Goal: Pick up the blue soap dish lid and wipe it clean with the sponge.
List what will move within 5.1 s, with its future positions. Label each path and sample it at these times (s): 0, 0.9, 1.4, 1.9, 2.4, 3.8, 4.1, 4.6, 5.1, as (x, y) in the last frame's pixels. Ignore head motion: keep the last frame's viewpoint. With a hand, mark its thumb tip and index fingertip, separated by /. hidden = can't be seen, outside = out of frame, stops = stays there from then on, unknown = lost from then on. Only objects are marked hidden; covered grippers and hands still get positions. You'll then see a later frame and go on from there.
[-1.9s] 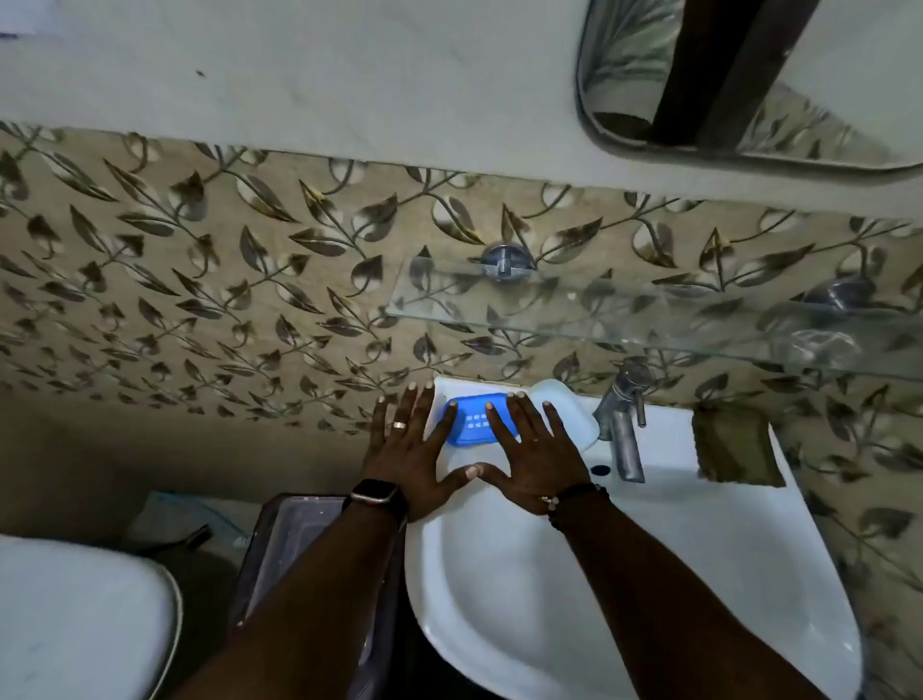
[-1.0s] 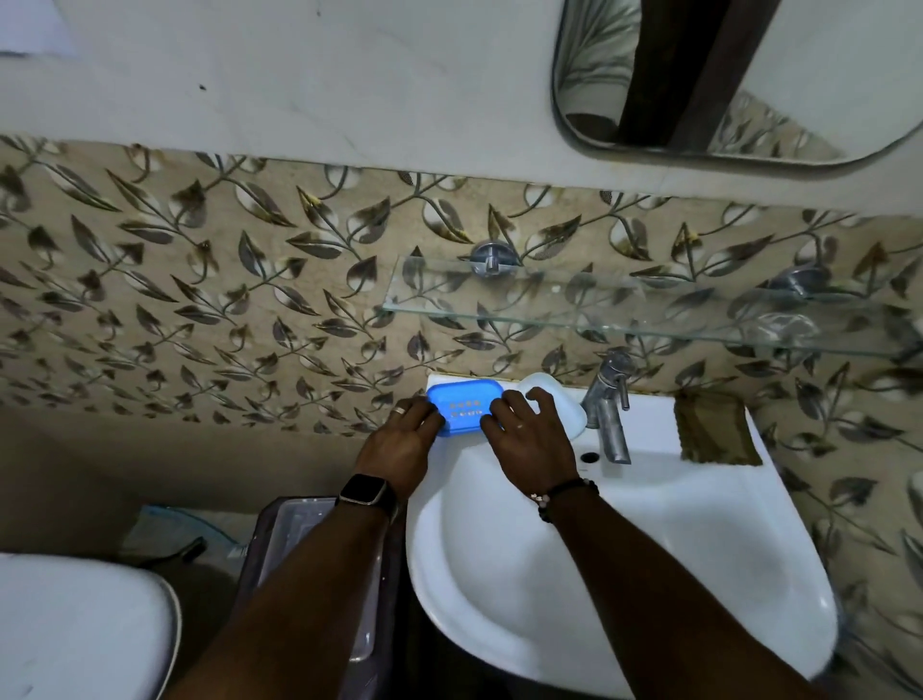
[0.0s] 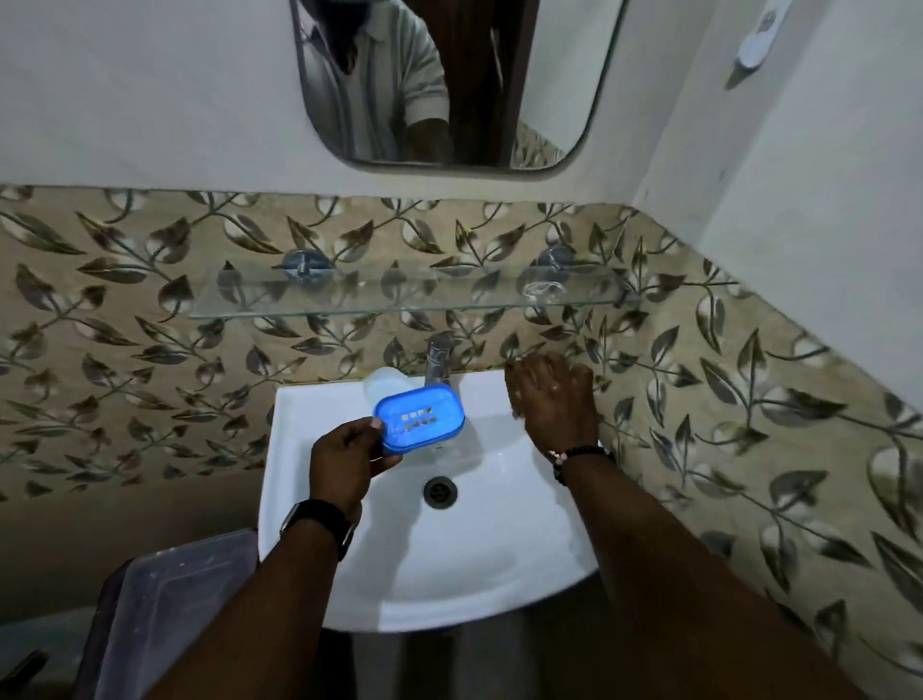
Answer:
blue soap dish lid: (418, 417) (431, 414) (430, 408) (415, 405) (404, 393) (381, 392) (383, 379) (396, 388) (388, 375)
olive-brown sponge cloth: (531, 378) (532, 378) (430, 376) (439, 368) (420, 355) (395, 365) (410, 356) (393, 373) (418, 362)
left hand: (378, 426)/(383, 430) (390, 418)/(399, 419) (398, 404)/(410, 401) (379, 405)/(387, 401) (363, 389)/(372, 385) (340, 392)/(346, 384) (338, 380)/(346, 375) (359, 382)/(373, 377) (344, 374)/(348, 369)
right hand: (537, 391)/(526, 372) (547, 394)/(545, 397) (437, 418)/(422, 412) (454, 399)/(445, 392) (440, 393)/(426, 375) (421, 385)/(398, 369) (421, 383)/(429, 384) (402, 401)/(371, 384) (423, 379)/(431, 377)

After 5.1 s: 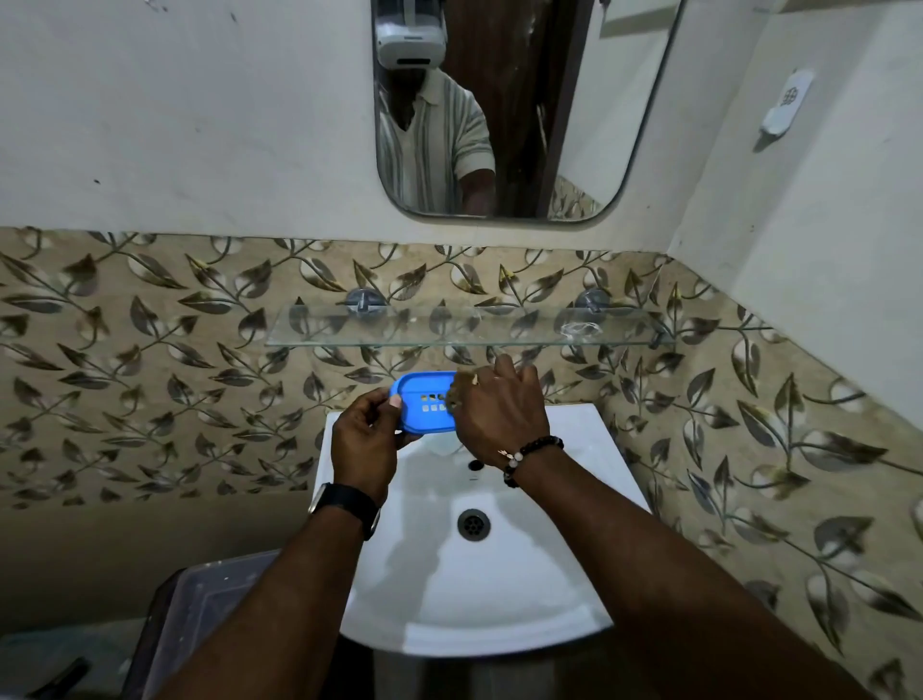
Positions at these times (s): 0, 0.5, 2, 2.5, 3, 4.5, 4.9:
blue soap dish lid: (433, 403) (437, 400) (462, 409) (460, 401) (482, 400) (506, 400) (488, 410)
olive-brown sponge cloth: (461, 391) (452, 408) (504, 401) (496, 383) (529, 378) (467, 408) (490, 397)
left hand: (394, 399)/(398, 395) (393, 398)/(399, 394) (440, 405)/(433, 411) (431, 395)/(429, 403) (445, 410)/(460, 407) (460, 416)/(469, 414) (458, 413)/(468, 413)
right hand: (466, 407)/(472, 406) (468, 446)/(453, 415) (506, 395)/(495, 377) (510, 394)/(493, 363) (522, 378)/(519, 361) (493, 435)/(471, 411) (512, 421)/(486, 390)

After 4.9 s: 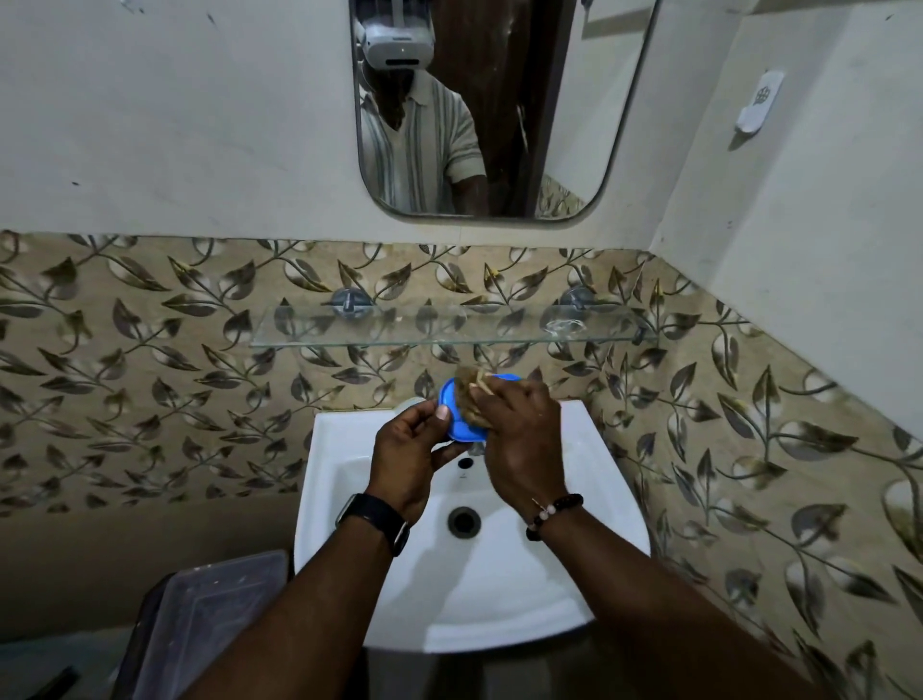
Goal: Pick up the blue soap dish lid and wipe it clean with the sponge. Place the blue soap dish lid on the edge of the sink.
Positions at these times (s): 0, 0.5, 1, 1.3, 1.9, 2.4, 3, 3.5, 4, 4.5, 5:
blue soap dish lid: (473, 407) (459, 391) (471, 406) (469, 405) (464, 422) (453, 433) (420, 422) (370, 434) (348, 438) (355, 436) (363, 436)
olive-brown sponge cloth: (473, 394) (501, 394) (524, 430) (515, 433) (514, 428) (456, 432) (505, 445) (514, 452) (549, 470) (545, 472) (525, 464)
left hand: (443, 411)/(453, 410) (416, 399)/(424, 391) (423, 403)/(433, 378) (423, 411)/(438, 379) (422, 423)/(422, 412) (428, 439)/(421, 412) (383, 437)/(374, 412) (334, 448)/(327, 433) (321, 445)/(316, 442) (333, 446)/(319, 440) (412, 432)/(408, 435)
right hand: (495, 417)/(470, 387) (532, 415)/(507, 395) (522, 422)/(502, 398) (523, 420)/(508, 403) (516, 423)/(505, 395) (467, 446)/(449, 432) (514, 438)/(495, 421) (527, 441)/(508, 424) (561, 464)/(542, 444) (559, 465)/(541, 447) (536, 455)/(522, 435)

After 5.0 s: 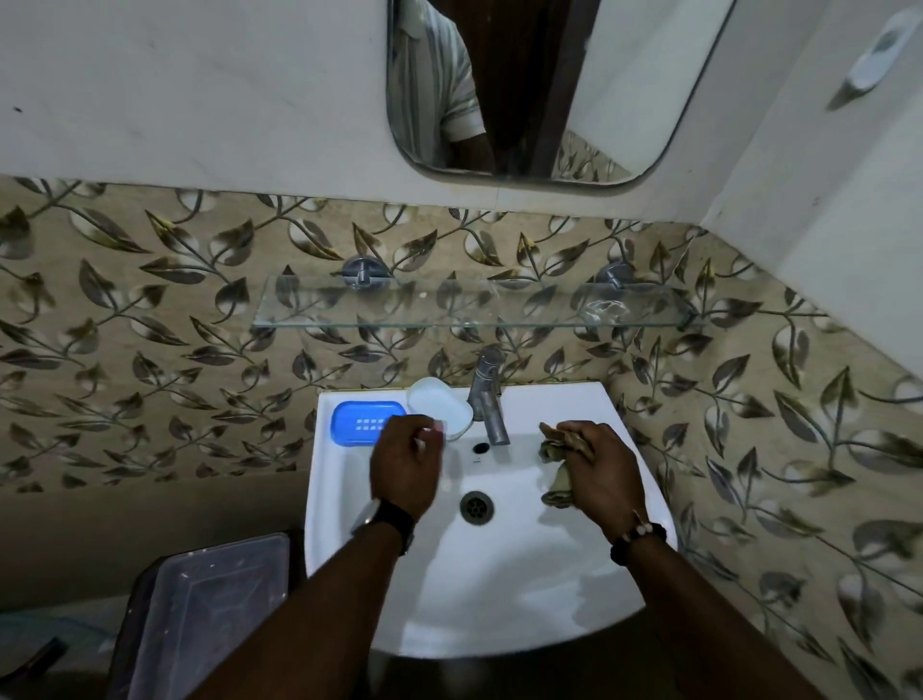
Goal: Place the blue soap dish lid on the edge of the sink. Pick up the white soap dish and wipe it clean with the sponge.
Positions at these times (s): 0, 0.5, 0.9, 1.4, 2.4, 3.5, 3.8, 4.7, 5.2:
olive-brown sponge cloth: (561, 460) (579, 458) (595, 452) (575, 400) (575, 392) (580, 403) stops
left hand: (438, 424)/(432, 426) (559, 437)/(555, 449) (577, 431)/(577, 434) (568, 419)/(571, 409) (599, 422)/(587, 407) (408, 431)/(377, 392) (418, 442)/(390, 400) (438, 455)/(432, 413) (438, 472)/(435, 433)
right hand: (573, 452)/(559, 429) (596, 443)/(593, 438) (613, 434)/(617, 431) (602, 389)/(592, 369) (592, 415)/(601, 383) (412, 426)/(435, 371) (417, 441)/(430, 414) (459, 470)/(455, 464) (462, 465)/(455, 462)

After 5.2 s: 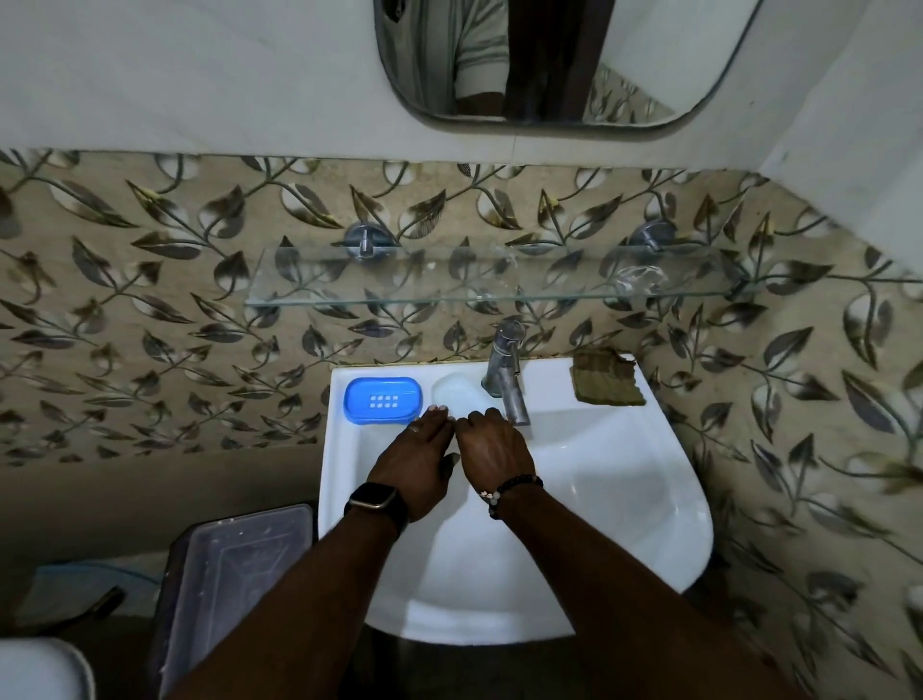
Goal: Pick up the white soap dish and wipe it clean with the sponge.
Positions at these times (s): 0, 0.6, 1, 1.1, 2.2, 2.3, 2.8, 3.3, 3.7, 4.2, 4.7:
white soap dish: (464, 395) (463, 428) (485, 412) (489, 406) (488, 405) (484, 411) (481, 403) (502, 416) (499, 407) (517, 403) (503, 432)
olive-brown sponge cloth: (606, 377) (606, 377) (606, 377) (606, 377) (606, 377) (606, 377) (606, 377) (595, 376) (593, 375) (598, 350) (498, 396)
left hand: (453, 453)/(450, 413) (439, 474)/(449, 435) (476, 443)/(470, 402) (482, 440)/(478, 397) (435, 394)/(444, 401) (436, 405)/(451, 420) (440, 417)/(440, 417) (470, 415)/(469, 416) (473, 403)/(473, 402) (489, 407)/(496, 409) (484, 440)/(493, 432)
right hand: (477, 447)/(471, 443) (484, 465)/(471, 464) (512, 452)/(508, 446) (516, 450)/(513, 443) (556, 459)/(538, 460) (556, 463)/(536, 467) (599, 424)/(573, 382) (623, 385)/(614, 362) (603, 410)/(602, 390) (631, 335)/(629, 341) (530, 446)/(501, 431)

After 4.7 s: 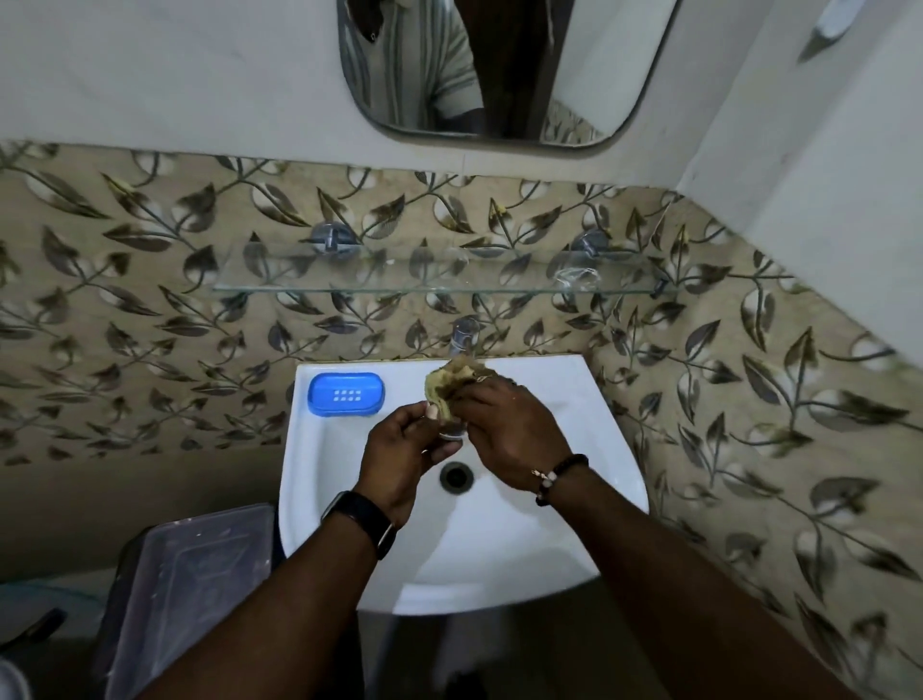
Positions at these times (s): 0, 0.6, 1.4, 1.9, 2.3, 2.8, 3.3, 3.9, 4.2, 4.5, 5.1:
white soap dish: (459, 419) (450, 399) (433, 356) (436, 364) (441, 391) (444, 374) (446, 358) (490, 379) (486, 407) (473, 360) (484, 370)
olive-brown sponge cloth: (453, 384) (463, 358) (458, 348) (441, 374) (467, 376) (437, 384) (506, 370) (535, 335) (502, 340) (525, 331) (509, 340)
left hand: (437, 418)/(445, 412) (426, 379)/(435, 382) (399, 360)/(412, 366) (417, 359)/(412, 333) (416, 375)/(418, 367) (417, 374)/(419, 403) (394, 373)/(416, 371) (434, 368)/(454, 359) (452, 354)/(455, 382) (430, 363)/(437, 375) (450, 373)/(470, 380)
right hand: (477, 421)/(452, 408) (457, 396)/(424, 383) (442, 393)/(453, 351) (449, 397)/(433, 379) (450, 407)/(454, 380) (440, 413)/(426, 371) (517, 337)/(500, 333) (515, 334)/(508, 321) (495, 349)/(485, 334) (526, 334)/(516, 320) (531, 360)/(511, 328)

